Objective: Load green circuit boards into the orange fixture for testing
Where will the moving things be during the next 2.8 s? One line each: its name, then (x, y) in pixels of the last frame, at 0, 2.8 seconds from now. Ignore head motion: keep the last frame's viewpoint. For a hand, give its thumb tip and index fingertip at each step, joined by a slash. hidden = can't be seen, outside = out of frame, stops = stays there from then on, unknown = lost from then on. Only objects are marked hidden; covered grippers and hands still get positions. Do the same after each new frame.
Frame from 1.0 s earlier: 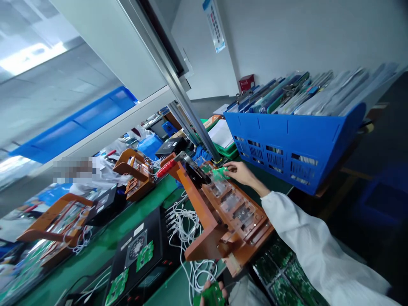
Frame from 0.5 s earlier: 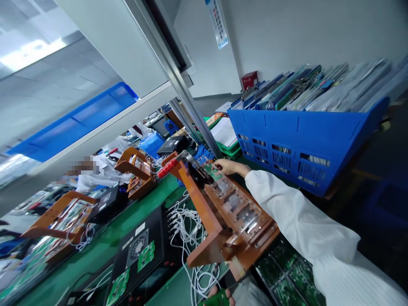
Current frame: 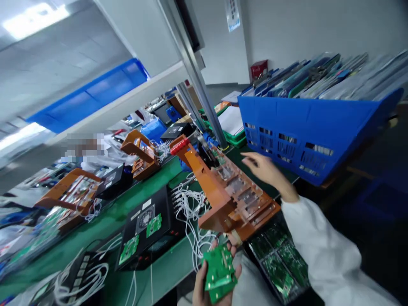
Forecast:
stack of green circuit boards: (219, 272) (222, 285)
left hand: (208, 257)/(214, 241) (207, 268)/(219, 248)
right hand: (244, 162)/(240, 159) (265, 193)/(259, 189)

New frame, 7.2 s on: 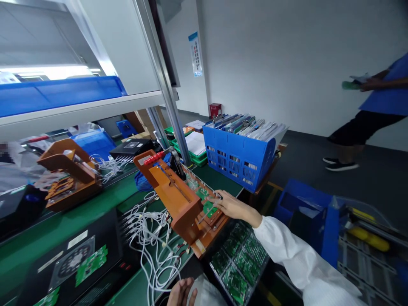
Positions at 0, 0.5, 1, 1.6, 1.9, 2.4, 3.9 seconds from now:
red-handled fixture clamp lever: (154, 158) (154, 158) (169, 148) (186, 138) (184, 146) (186, 147) hidden
right hand: (214, 204)/(206, 198) (218, 196)/(211, 190) (134, 168)/(131, 165) (183, 126)/(178, 132) (170, 149)/(181, 150) (173, 145)/(182, 152) unknown

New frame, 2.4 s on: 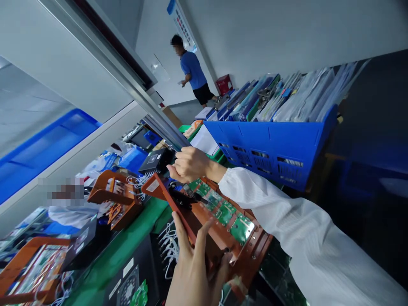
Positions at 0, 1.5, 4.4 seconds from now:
red-handled fixture clamp lever: (183, 168) hidden (131, 253)
left hand: (231, 256)/(209, 227) (219, 253)/(214, 232) outside

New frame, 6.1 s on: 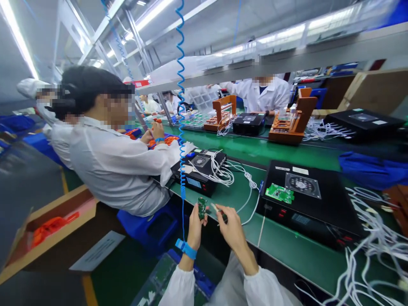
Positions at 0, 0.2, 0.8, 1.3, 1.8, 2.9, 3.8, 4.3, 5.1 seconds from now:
green circuit board: (202, 208) (217, 212) (234, 219) (239, 221) (241, 223) (228, 220) (220, 215) stops
white test cable: (243, 204) (246, 202) (253, 202) (257, 203) (257, 204) (250, 207) (250, 207) (251, 206) (249, 203)
left hand: (199, 203)/(207, 206) (209, 206)/(221, 210) (223, 212)/(235, 209) (229, 217)/(238, 213) (234, 221)/(241, 215) (222, 218)/(229, 217) (210, 209)/(219, 223) (214, 209)/(225, 225) (213, 209)/(224, 210)
right hand: (219, 212)/(215, 206) (223, 222)/(220, 218) (238, 228)/(234, 225) (243, 232)/(236, 223) (244, 232)/(237, 227) (231, 224)/(230, 220) (229, 214)/(223, 210) (228, 214)/(225, 214) (228, 213)/(225, 214)

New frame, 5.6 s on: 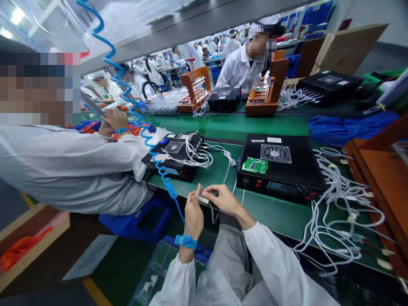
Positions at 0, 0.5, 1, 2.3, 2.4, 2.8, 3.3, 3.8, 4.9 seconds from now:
green circuit board: (200, 196) (196, 190) (186, 187) (193, 184) stops
white test cable: (227, 176) (228, 178) (226, 178) (217, 185) stops
white test cable: (214, 221) (209, 216) (205, 206) stops
left hand: (194, 195)/(201, 186) (190, 186)/(197, 180) (174, 187)/(185, 182) (242, 190)/(252, 194) (265, 198)/(272, 202) (280, 208)/(287, 212) (278, 209)/(286, 213) (278, 209)/(283, 211) (271, 205)/(276, 205)
right hand: (202, 193)/(201, 195) (196, 187)/(196, 189) (195, 180)/(194, 181) (256, 205)/(263, 219) (260, 210)/(269, 224) (258, 209)/(255, 212) (259, 213)/(261, 222) (259, 214)/(267, 225) (268, 212)/(274, 226)

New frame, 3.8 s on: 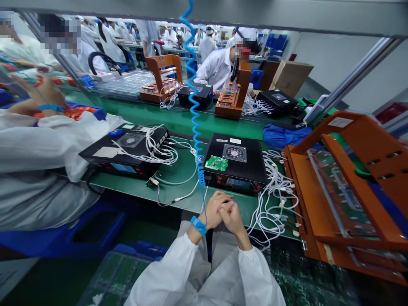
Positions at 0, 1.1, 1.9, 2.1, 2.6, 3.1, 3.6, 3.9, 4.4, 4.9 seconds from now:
left hand: (233, 202)/(237, 203) (227, 199)/(232, 198) (221, 193)/(230, 195) stops
right hand: (217, 208)/(224, 217) (225, 205)/(229, 216) (229, 196)/(228, 197) (229, 196)/(228, 197) (229, 196)/(228, 197) (227, 197)/(227, 196) stops

